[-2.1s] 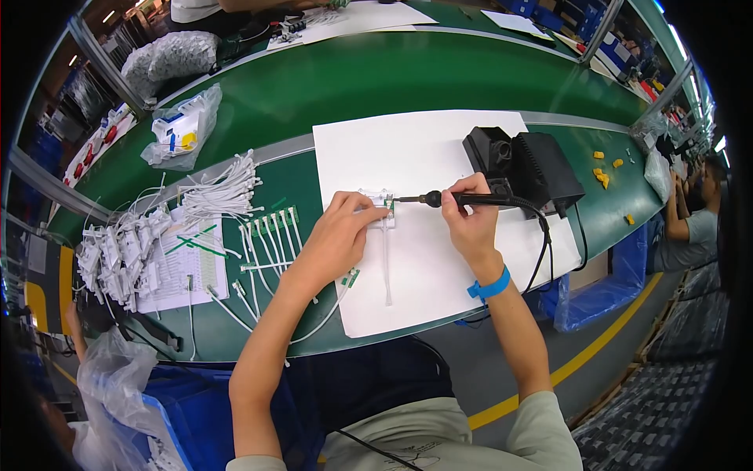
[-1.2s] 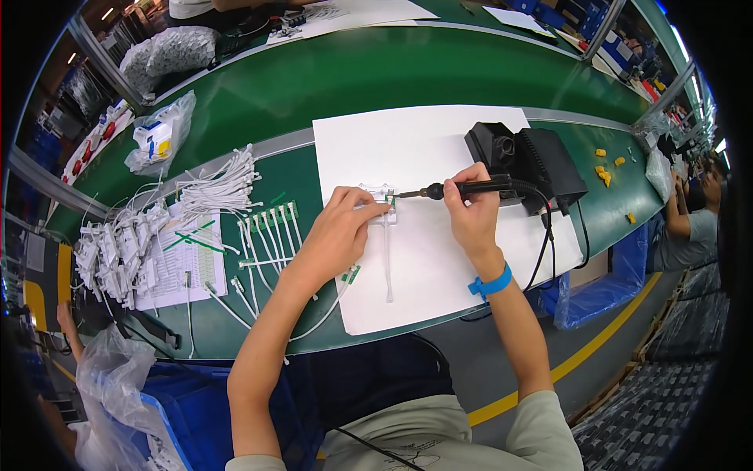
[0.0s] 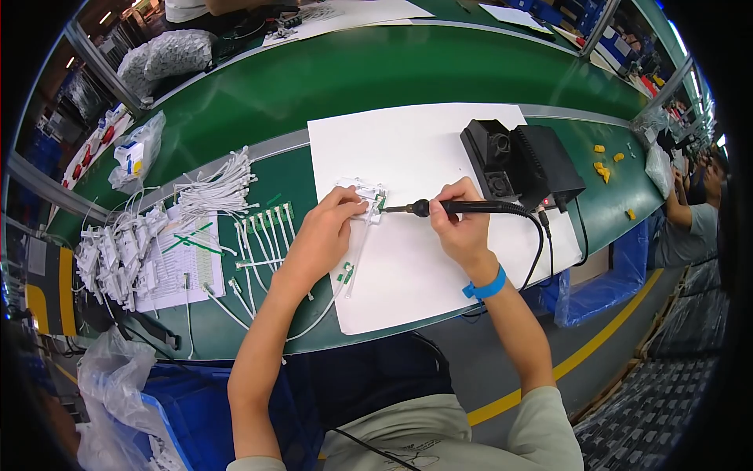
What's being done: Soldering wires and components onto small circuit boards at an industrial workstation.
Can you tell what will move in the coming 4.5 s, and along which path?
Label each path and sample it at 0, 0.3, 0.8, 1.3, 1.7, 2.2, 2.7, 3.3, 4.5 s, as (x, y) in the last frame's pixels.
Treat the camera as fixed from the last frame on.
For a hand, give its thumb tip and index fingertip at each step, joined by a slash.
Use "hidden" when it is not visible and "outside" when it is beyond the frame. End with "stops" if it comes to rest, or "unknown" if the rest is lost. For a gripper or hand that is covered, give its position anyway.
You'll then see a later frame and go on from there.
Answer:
black soldering iron: (445, 207) (444, 207) (445, 206) (461, 197) (470, 196) (440, 179) (412, 188) (409, 185) (449, 174)
left hand: (346, 219)/(364, 206) (345, 219)/(364, 205) (344, 220)/(364, 206) (345, 220)/(363, 206) (350, 215)/(352, 183) (373, 221)/(335, 189) (379, 225)/(343, 209) (382, 225)/(344, 211) (384, 217)/(346, 201)
right hand: (427, 204)/(440, 201) (426, 205)/(441, 203) (425, 200)/(439, 200) (450, 186)/(461, 189) (459, 185)/(471, 188) (424, 173)/(437, 170) (396, 179)/(407, 182) (392, 179)/(402, 180) (442, 162)/(449, 167)

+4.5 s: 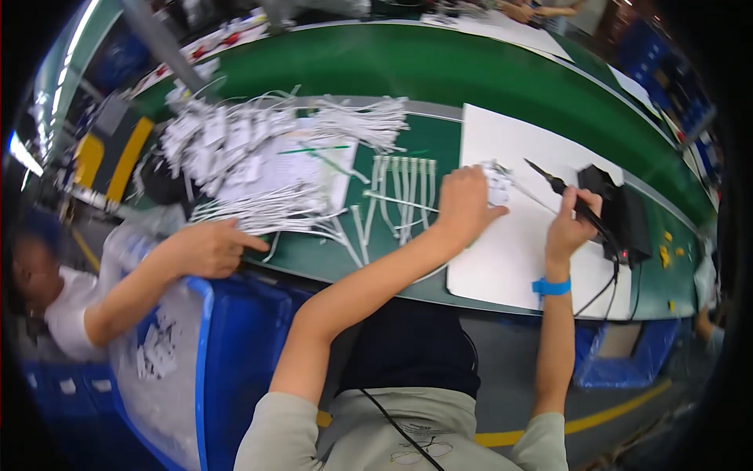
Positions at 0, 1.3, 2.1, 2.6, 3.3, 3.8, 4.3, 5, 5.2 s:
black soldering iron: (571, 197) (561, 197) (572, 180) (580, 186) (579, 193) (581, 196) (588, 189) (594, 175) (593, 174)
left hand: (503, 211)/(478, 183) (468, 270)/(450, 235) (484, 286)/(462, 259) outside (497, 204)/(472, 177) (482, 207)/(496, 169) (503, 192)/(509, 178) (497, 168)/(497, 166) (499, 165)/(496, 155)
right hand: (570, 185)/(573, 191) (550, 179)/(554, 180) (569, 170)/(569, 170) (576, 173)/(576, 175) (574, 180)/(578, 184) (577, 184)/(582, 185) (590, 184)/(591, 184) (599, 175)/(599, 173) (597, 175)/(597, 171)

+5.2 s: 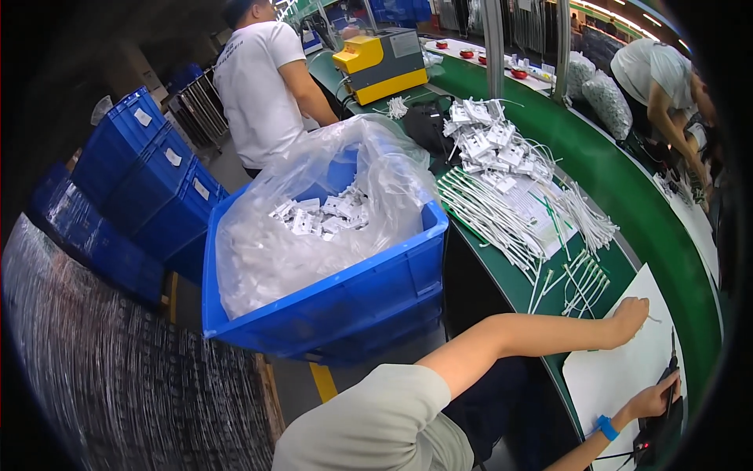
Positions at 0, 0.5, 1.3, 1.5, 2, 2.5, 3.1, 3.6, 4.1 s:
black soldering iron: (673, 373) (670, 377) (657, 366) (652, 363) (651, 372) (663, 364) (650, 366) (640, 361) (639, 359)
left hand: (630, 324)/(633, 315) (633, 331)/(632, 328) (597, 340)/(623, 330) (596, 345)/(623, 333) (603, 356)/(622, 337) (607, 356)/(620, 342) (599, 350)/(624, 334) stops
right hand: (675, 374)/(676, 374) (676, 375)/(676, 374) (657, 356)/(658, 361) (651, 350)/(652, 360) (654, 362)/(656, 367) (661, 360)/(666, 359) (650, 355)/(651, 365) (638, 347)/(641, 356) (637, 344)/(639, 355)

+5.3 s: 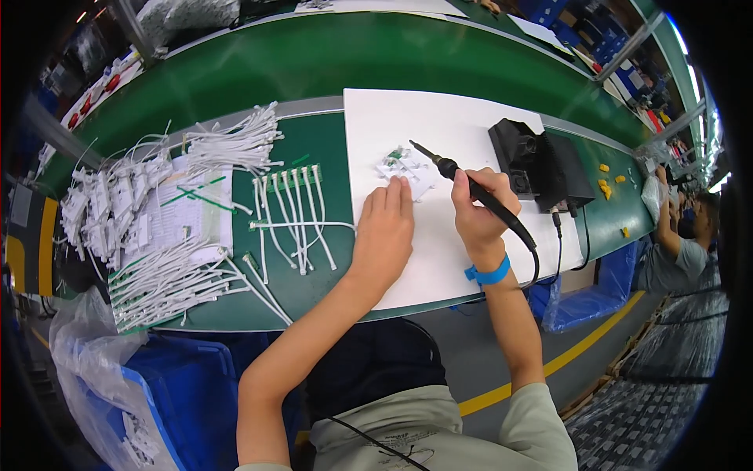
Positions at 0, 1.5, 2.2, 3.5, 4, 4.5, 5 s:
black soldering iron: (466, 181) (533, 153) stops
white plastic housing with circuit board and cable: (404, 172) (399, 171) (393, 164) (402, 170) (417, 177) (419, 161) (46, 146)
left hand: (395, 222)/(400, 182) (379, 213)/(393, 182) (368, 204)/(381, 171) (395, 151)/(384, 137) (391, 191)/(394, 189) (388, 175)/(390, 165) (40, 159)/(41, 161)
right hand: (451, 172)/(468, 176) (526, 137)/(521, 146) (440, 184)/(457, 163) (401, 191)/(429, 168) (395, 211)/(468, 171) (399, 212)/(452, 169) (450, 217)/(455, 203)

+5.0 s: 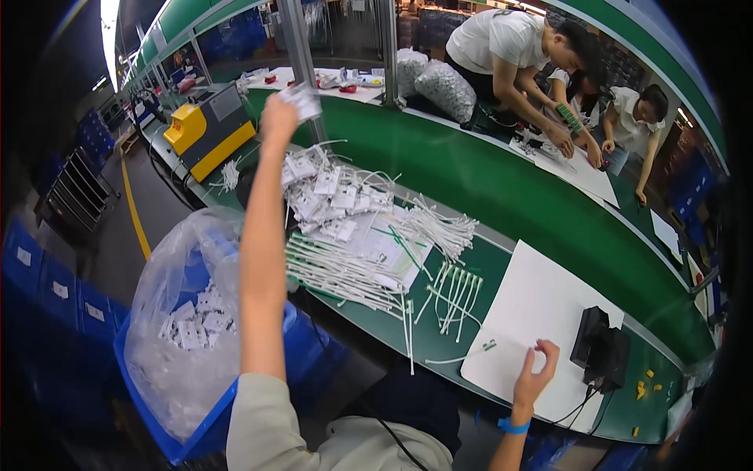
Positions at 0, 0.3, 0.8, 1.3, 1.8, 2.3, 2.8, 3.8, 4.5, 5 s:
white plastic housing with circuit board and cable: (301, 102) (265, 157) (277, 163) hidden hidden hidden hidden hidden hidden hidden
white plastic housing with cable: hidden hidden (347, 158) (347, 158) (363, 150) (376, 137) (273, 126) hidden hidden hidden
left hand: (289, 105)/(286, 105) (255, 154)/(258, 158) (267, 153)/(258, 152) (239, 217)/(235, 206) (366, 161)/(370, 155) (364, 142)/(365, 138) (265, 128)/(264, 122) (270, 207)/(262, 198) (221, 311)/(216, 303) (180, 311)/(173, 311)
right hand: (531, 352)/(539, 344) (546, 367)/(551, 362) (533, 349)/(537, 342) (432, 283)/(440, 273) (476, 303)/(477, 291) (524, 312)/(530, 297) (524, 307)/(531, 293) (436, 279)/(442, 269) (459, 273)/(467, 265) (418, 300)/(429, 302)

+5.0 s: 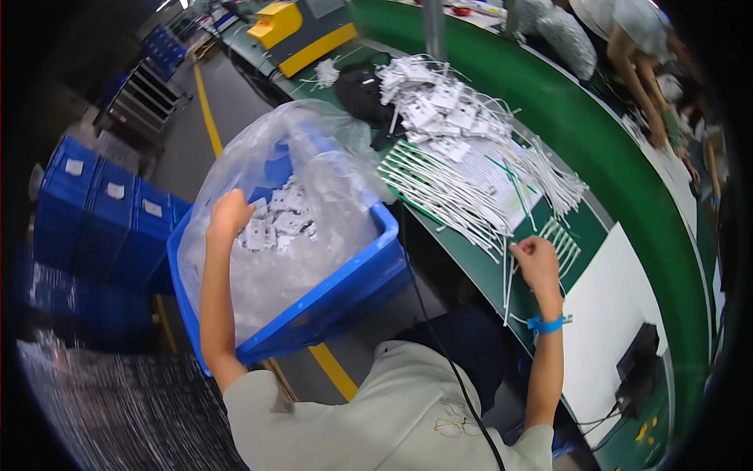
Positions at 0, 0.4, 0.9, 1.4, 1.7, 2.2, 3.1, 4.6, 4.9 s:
white plastic housing: (254, 210) hidden hidden hidden hidden (609, 257) (559, 296) (547, 215) (548, 221)
small green circuit board with white cable: hidden hidden (587, 271) (604, 283) (616, 287) (632, 318) (599, 290) (571, 203) (569, 202)
left hand: (250, 208)/(242, 208) (296, 195)/(289, 182) (444, 140)/(438, 123) (458, 136)/(454, 126) (454, 139)/(453, 135) (603, 251)/(600, 260) (579, 269)/(577, 289) (553, 168)/(571, 208) (558, 173)/(573, 211)
right hand: (513, 247)/(521, 252) (552, 232)/(556, 241) (582, 267)/(584, 277) (600, 285)/(605, 281) (614, 290)/(616, 280) (628, 318)/(638, 309) (597, 299)/(607, 291) (573, 215)/(581, 204) (571, 215)/(580, 205)

